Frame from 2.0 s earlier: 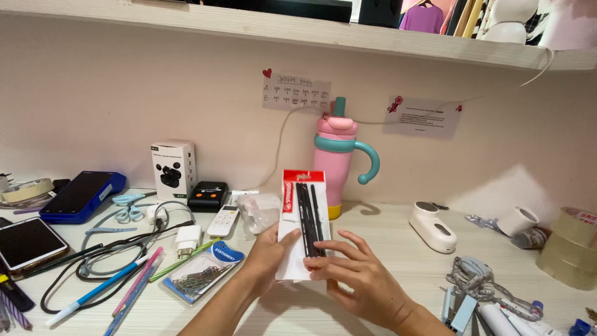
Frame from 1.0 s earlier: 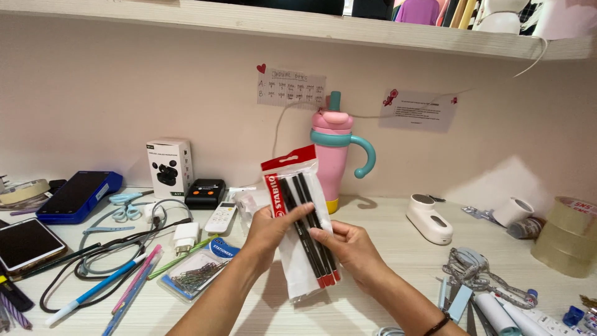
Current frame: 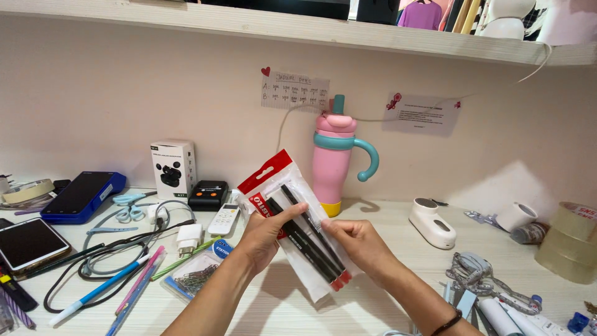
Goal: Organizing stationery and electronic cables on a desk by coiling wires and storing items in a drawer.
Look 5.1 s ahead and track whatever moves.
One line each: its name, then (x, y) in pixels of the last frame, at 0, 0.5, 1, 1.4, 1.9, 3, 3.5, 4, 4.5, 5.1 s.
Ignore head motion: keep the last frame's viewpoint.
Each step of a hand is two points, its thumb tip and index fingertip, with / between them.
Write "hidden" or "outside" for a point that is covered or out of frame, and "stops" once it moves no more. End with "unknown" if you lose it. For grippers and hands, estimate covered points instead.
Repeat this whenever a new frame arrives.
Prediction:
Stabilo pencil pack: (295, 227) (300, 226) (294, 185) (306, 188) (306, 185) outside outside hidden hidden hidden
left hand: (302, 207)/(299, 199) (301, 211)/(303, 206) (300, 204)/(300, 199) (315, 207)/(311, 201) (310, 196)/(309, 187) (501, 235)/(533, 264) outside outside outside outside
right hand: (327, 222)/(316, 238) (321, 226)/(318, 232) (327, 243)/(320, 247) (330, 246)/(326, 253) (349, 221)/(335, 218) outside outside outside outside outside

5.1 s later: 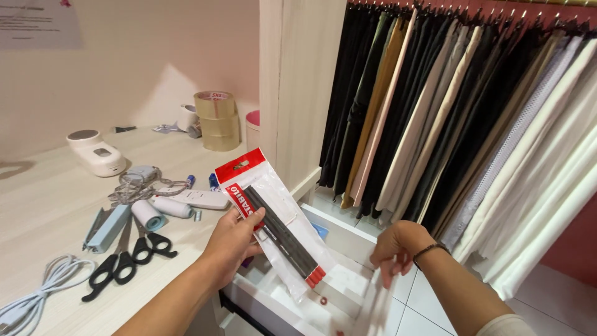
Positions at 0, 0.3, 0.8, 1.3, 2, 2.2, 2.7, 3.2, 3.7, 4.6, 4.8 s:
Stabilo pencil pack: (274, 224) (301, 223) (325, 220) (342, 235) (305, 225) (301, 228) (316, 234) (316, 234) (316, 234) hidden hidden
white desk drawer: (312, 285) (325, 287) (328, 286) (328, 286) (328, 286) (328, 286) (328, 286) (324, 281) (303, 276) (272, 270) (268, 268)
left hand: (261, 210)/(268, 209) (271, 216)/(277, 219) (284, 237)/(289, 244) (251, 233)/(252, 230) (246, 233)/(251, 235) (249, 237)/(254, 239) (258, 236)/(261, 239) (253, 227)/(255, 226) (242, 220)/(244, 212) (197, 205)/(199, 196) (188, 206)/(192, 196)
right hand: (374, 263)/(382, 279) (371, 251)/(384, 271) (332, 248)/(308, 242) (361, 245)/(348, 244) (312, 257)/(305, 240) (312, 258)/(298, 241) (326, 245)/(321, 222) (399, 258)/(422, 254) (361, 227)/(376, 247) (275, 214)/(289, 238) (274, 217)/(287, 231)

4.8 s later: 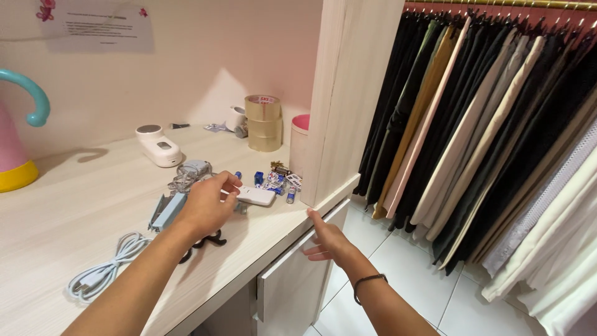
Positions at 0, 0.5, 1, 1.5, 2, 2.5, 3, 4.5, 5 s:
pale blue bundled cable: (110, 266) (110, 266) (110, 266) (110, 266) (157, 256) (123, 243) (14, 255) (28, 254) (28, 254)
left hand: (234, 194)/(237, 185) (223, 188)/(226, 181) (140, 188)/(153, 176) (19, 243)/(34, 230) outside outside outside outside outside
right hand: (309, 211)/(319, 227) (320, 205)/(319, 220) (294, 213)/(301, 231) (228, 187)/(236, 192) (181, 247)/(169, 227) (156, 243)/(148, 231) (30, 244)/(40, 238) outside/(18, 137) outside

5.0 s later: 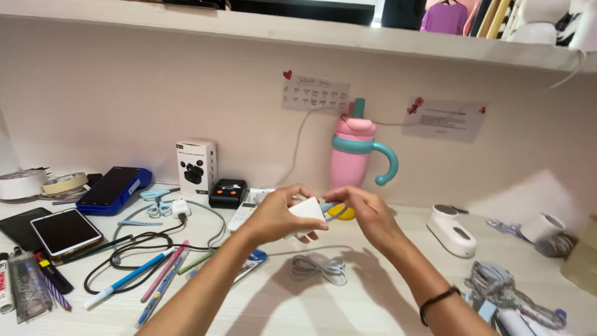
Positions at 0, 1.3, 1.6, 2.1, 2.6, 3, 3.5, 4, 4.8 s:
large white wall charger: (307, 216) (276, 287) (290, 313) (283, 301) stops
long gray-blue USB cable: (222, 229) (293, 268) (276, 258) (263, 225) (298, 239) (288, 221) (264, 127) (287, 147) (331, 193)
left hand: (324, 226)/(317, 204) (291, 285)/(278, 277) (304, 314)/(287, 289) (234, 224)/(242, 223) (292, 197)/(299, 185) (348, 227)/(357, 230) (246, 248)/(245, 234) (234, 226)/(223, 210) (277, 196)/(273, 145)
right hand: (350, 192)/(331, 198) (388, 214)/(383, 231) (404, 190)/(393, 204) (481, 163)/(459, 180) (369, 211)/(359, 237) (338, 207)/(314, 225) (320, 190)/(308, 195) (363, 178)/(348, 179) (383, 241)/(380, 256)

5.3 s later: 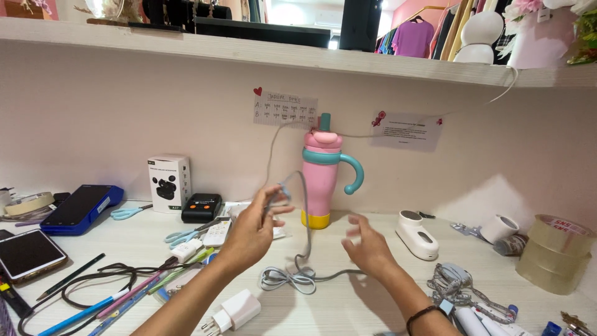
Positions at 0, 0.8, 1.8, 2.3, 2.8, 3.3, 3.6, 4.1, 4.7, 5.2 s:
long gray-blue USB cable: (307, 224) (315, 232) (292, 267) (293, 227) (279, 202) (257, 202) (245, 197) (239, 217) (262, 217) (278, 206)
left hand: (269, 213)/(277, 182) (238, 203)/(251, 201) (283, 242)/(262, 214) (298, 194)/(300, 207) (265, 190)/(271, 194) (253, 169)/(261, 198) (226, 154)/(238, 177) (229, 161)/(233, 190) (287, 222)/(287, 220) (300, 204)/(300, 230)
right hand: (344, 242)/(350, 219) (346, 270)/(358, 278) (358, 242)/(361, 239) (297, 194)/(302, 175) (280, 205)/(273, 222) (268, 217)/(269, 243) (282, 213)/(303, 237) (299, 214)/(321, 223) (287, 217)/(293, 204) (298, 198)/(292, 196)

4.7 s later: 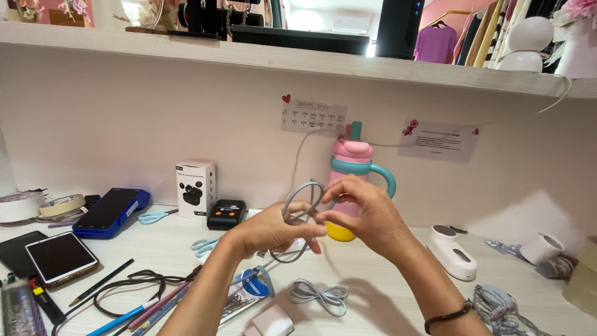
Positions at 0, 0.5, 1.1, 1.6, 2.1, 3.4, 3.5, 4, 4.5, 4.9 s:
long gray-blue USB cable: (297, 219) (311, 209) (300, 205) (262, 184) (261, 205) (255, 196) (251, 196) (257, 203) (262, 208) (274, 210)
left hand: (324, 224)/(319, 223) (337, 208)/(335, 233) (326, 213)/(328, 214) (258, 150)/(272, 183) (281, 180)/(299, 178) (260, 170)/(266, 196) (241, 161)/(254, 186) (257, 172)/(273, 181) (261, 183)/(277, 184) (278, 192)/(293, 190)
right hand: (322, 220)/(327, 207) (330, 202)/(323, 199) (314, 174)/(310, 179) (310, 207)/(296, 217) (336, 191)/(344, 210) (288, 220)/(300, 183) (285, 233)/(289, 188) (286, 233)/(267, 227) (272, 252)/(264, 230) (282, 230)/(285, 215)

